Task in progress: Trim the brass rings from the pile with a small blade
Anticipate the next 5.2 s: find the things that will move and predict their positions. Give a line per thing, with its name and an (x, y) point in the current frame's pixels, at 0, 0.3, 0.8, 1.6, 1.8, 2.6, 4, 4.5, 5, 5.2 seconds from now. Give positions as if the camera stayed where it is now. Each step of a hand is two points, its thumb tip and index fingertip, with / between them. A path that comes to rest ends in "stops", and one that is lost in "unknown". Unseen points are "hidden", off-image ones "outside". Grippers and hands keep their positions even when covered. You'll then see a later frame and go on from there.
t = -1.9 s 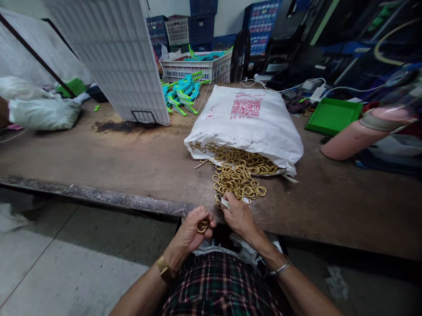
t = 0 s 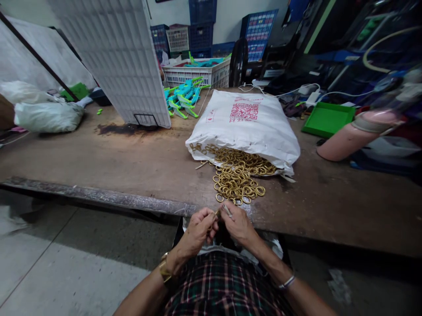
small blade with white handle: (228, 212) (218, 216) (221, 210) (216, 207) (217, 207) (227, 205) (224, 214) (218, 216) (218, 219) (218, 219)
small bunch of brass rings: hidden hidden hidden (200, 233) (197, 231) (202, 213) hidden hidden hidden hidden
brass ring: (217, 213) (213, 213) (218, 221) (204, 227) hidden hidden hidden hidden hidden hidden
brass ring: (220, 197) (220, 197) (220, 197) (218, 200) (218, 202) (213, 209) (213, 215) stops
left hand: (216, 213)/(216, 220) (214, 211)/(213, 219) (216, 220)/(216, 229) (207, 218)/(207, 220) (205, 216)/(203, 219) (215, 209)/(216, 212) (212, 213)/(210, 219) (210, 215)/(210, 223) stops
right hand: (221, 211)/(220, 216) (222, 221)/(215, 221) (226, 215)/(220, 210) (224, 209)/(218, 206) (226, 211)/(219, 206) (218, 207)/(221, 213) (219, 213)/(217, 217) (225, 218)/(218, 213) (221, 221)/(214, 217) (221, 222)/(214, 218)

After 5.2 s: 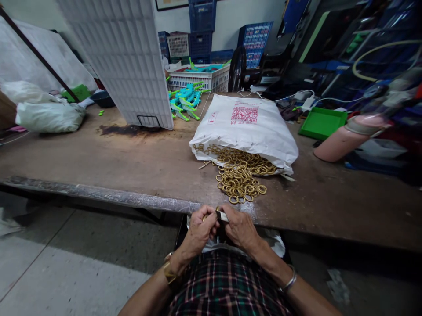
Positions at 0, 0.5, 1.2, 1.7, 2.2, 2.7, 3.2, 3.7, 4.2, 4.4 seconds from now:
small blade with white handle: (223, 216) (223, 215) (230, 210) (229, 210) (236, 203) (234, 201) (231, 202) (239, 201) stops
brass ring: (218, 212) (218, 213) (218, 217) (218, 218) (216, 228) hidden hidden hidden hidden hidden
left hand: (219, 212)/(217, 219) (219, 212)/(216, 220) (219, 216)/(217, 225) (218, 220)/(217, 228) (217, 228)/(214, 234) (221, 227)/(221, 227) (222, 229)/(223, 232) (226, 203)/(228, 199) (229, 203)/(228, 207) (229, 204)/(228, 209)
right hand: (226, 218)/(219, 215) (228, 219)/(221, 215) (221, 207)/(223, 217) (219, 210)/(222, 223) (235, 203)/(232, 201) (234, 202)/(234, 201) (236, 203)/(233, 202) (229, 200)/(230, 206) stops

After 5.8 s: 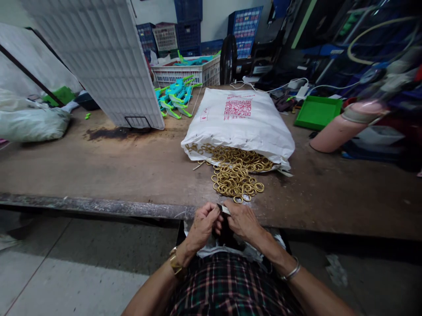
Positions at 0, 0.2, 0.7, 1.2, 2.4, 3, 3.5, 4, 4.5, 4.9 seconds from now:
small blade with white handle: (224, 209) (225, 205) (228, 204) (221, 208) (228, 195) (233, 201) (230, 200) (224, 201) stops
brass ring: (219, 208) (220, 209) (215, 208) (214, 208) (211, 223) hidden hidden hidden hidden hidden
brass ring: hidden hidden hidden hidden hidden (222, 201) (218, 206) (217, 212) stops
left hand: (219, 207)/(219, 215) (220, 210)/(221, 217) (214, 207)/(218, 212) (216, 211)/(218, 217) (213, 222)/(217, 234) (212, 209)/(211, 212) (213, 204)/(211, 205) (214, 207)/(216, 208) stops
right hand: (230, 213)/(225, 211) (230, 209)/(226, 210) (227, 205)/(223, 204) (226, 211)/(221, 209) (230, 196)/(229, 195) (225, 199)/(224, 202) (219, 204)/(224, 210) (217, 208)/(221, 213) (216, 207)/(220, 213) (217, 212)/(221, 216)

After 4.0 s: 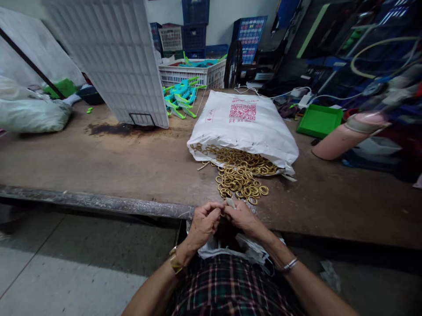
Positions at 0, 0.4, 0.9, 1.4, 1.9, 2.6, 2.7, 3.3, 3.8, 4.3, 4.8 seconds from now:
small blade with white handle: (229, 202) (230, 201) (229, 203) (228, 202) (229, 205) (231, 205) (232, 204) (232, 207) (236, 209) (230, 210) (246, 203)
brass ring: (223, 212) (223, 214) (222, 214) (222, 213) (218, 209) (220, 210) (222, 210) (222, 211) (225, 206) (229, 206) (235, 206)
left hand: (222, 208)/(222, 208) (222, 208)/(222, 210) (221, 208)/(222, 210) (221, 211)/(223, 211) (218, 207)/(218, 209) (223, 208)/(222, 212) (224, 209)/(222, 214) (224, 210)/(222, 217) (224, 204)/(222, 212) (231, 204)/(226, 211) (235, 205)/(231, 212)
right hand: (223, 209)/(226, 215) (222, 208)/(226, 214) (223, 213)/(227, 217) (224, 214)/(226, 215) (220, 205)/(224, 213) (222, 205)/(226, 214) (224, 204)/(226, 213) (224, 206)/(227, 214) (232, 208)/(230, 211) (234, 214)/(227, 210) (251, 207)/(245, 202)

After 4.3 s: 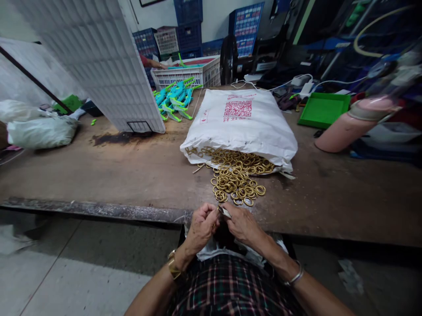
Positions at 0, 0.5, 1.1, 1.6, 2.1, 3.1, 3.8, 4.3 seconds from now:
small blade with white handle: (225, 212) (241, 205) (255, 191) (250, 191) (254, 194) (237, 205) (239, 208) (232, 215)
brass ring: (220, 210) (222, 210) (221, 208) (215, 217) (218, 216) hidden hidden hidden
brass ring: hidden hidden hidden hidden hidden (226, 203) (227, 211) (227, 213)
left hand: (220, 208)/(217, 215) (221, 210)/(219, 217) (221, 202)/(222, 204) (219, 203)/(219, 209) (223, 201)/(222, 209) (227, 204)/(229, 208) (229, 211)/(228, 219) (225, 209)/(224, 217)
right hand: (229, 217)/(222, 213) (246, 209)/(240, 204) (254, 191)/(252, 187) (250, 192)/(249, 190) (253, 195)/(249, 189) (229, 203)/(232, 215) (229, 206)/(230, 214) (234, 218)/(229, 220)

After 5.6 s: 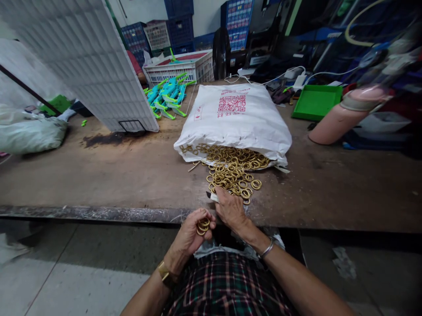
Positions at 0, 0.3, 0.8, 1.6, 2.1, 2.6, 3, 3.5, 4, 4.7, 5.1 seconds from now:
small blade with white handle: (213, 197) (219, 196) (229, 197) (230, 199) (229, 198) (227, 199) (226, 198) (230, 201) (226, 200) (229, 198) (228, 196)
brass ring: hidden (217, 189) (221, 192) (222, 192) (221, 192) (220, 192) (219, 193) (220, 200) (219, 197) stops
left hand: (207, 211)/(209, 216) (210, 203)/(209, 210) (221, 193)/(220, 192) (221, 192)/(222, 195) (220, 193)/(219, 196) (220, 196)/(220, 198) (219, 197)/(220, 199) (221, 200)/(218, 205) (219, 202)/(219, 205) stops
right hand: (220, 200)/(215, 195) (224, 200)/(216, 193) (227, 197)/(222, 188) (227, 198)/(222, 191) (223, 195)/(220, 193) (222, 195)/(219, 194) (222, 196)/(219, 195) (224, 198)/(220, 197) stops

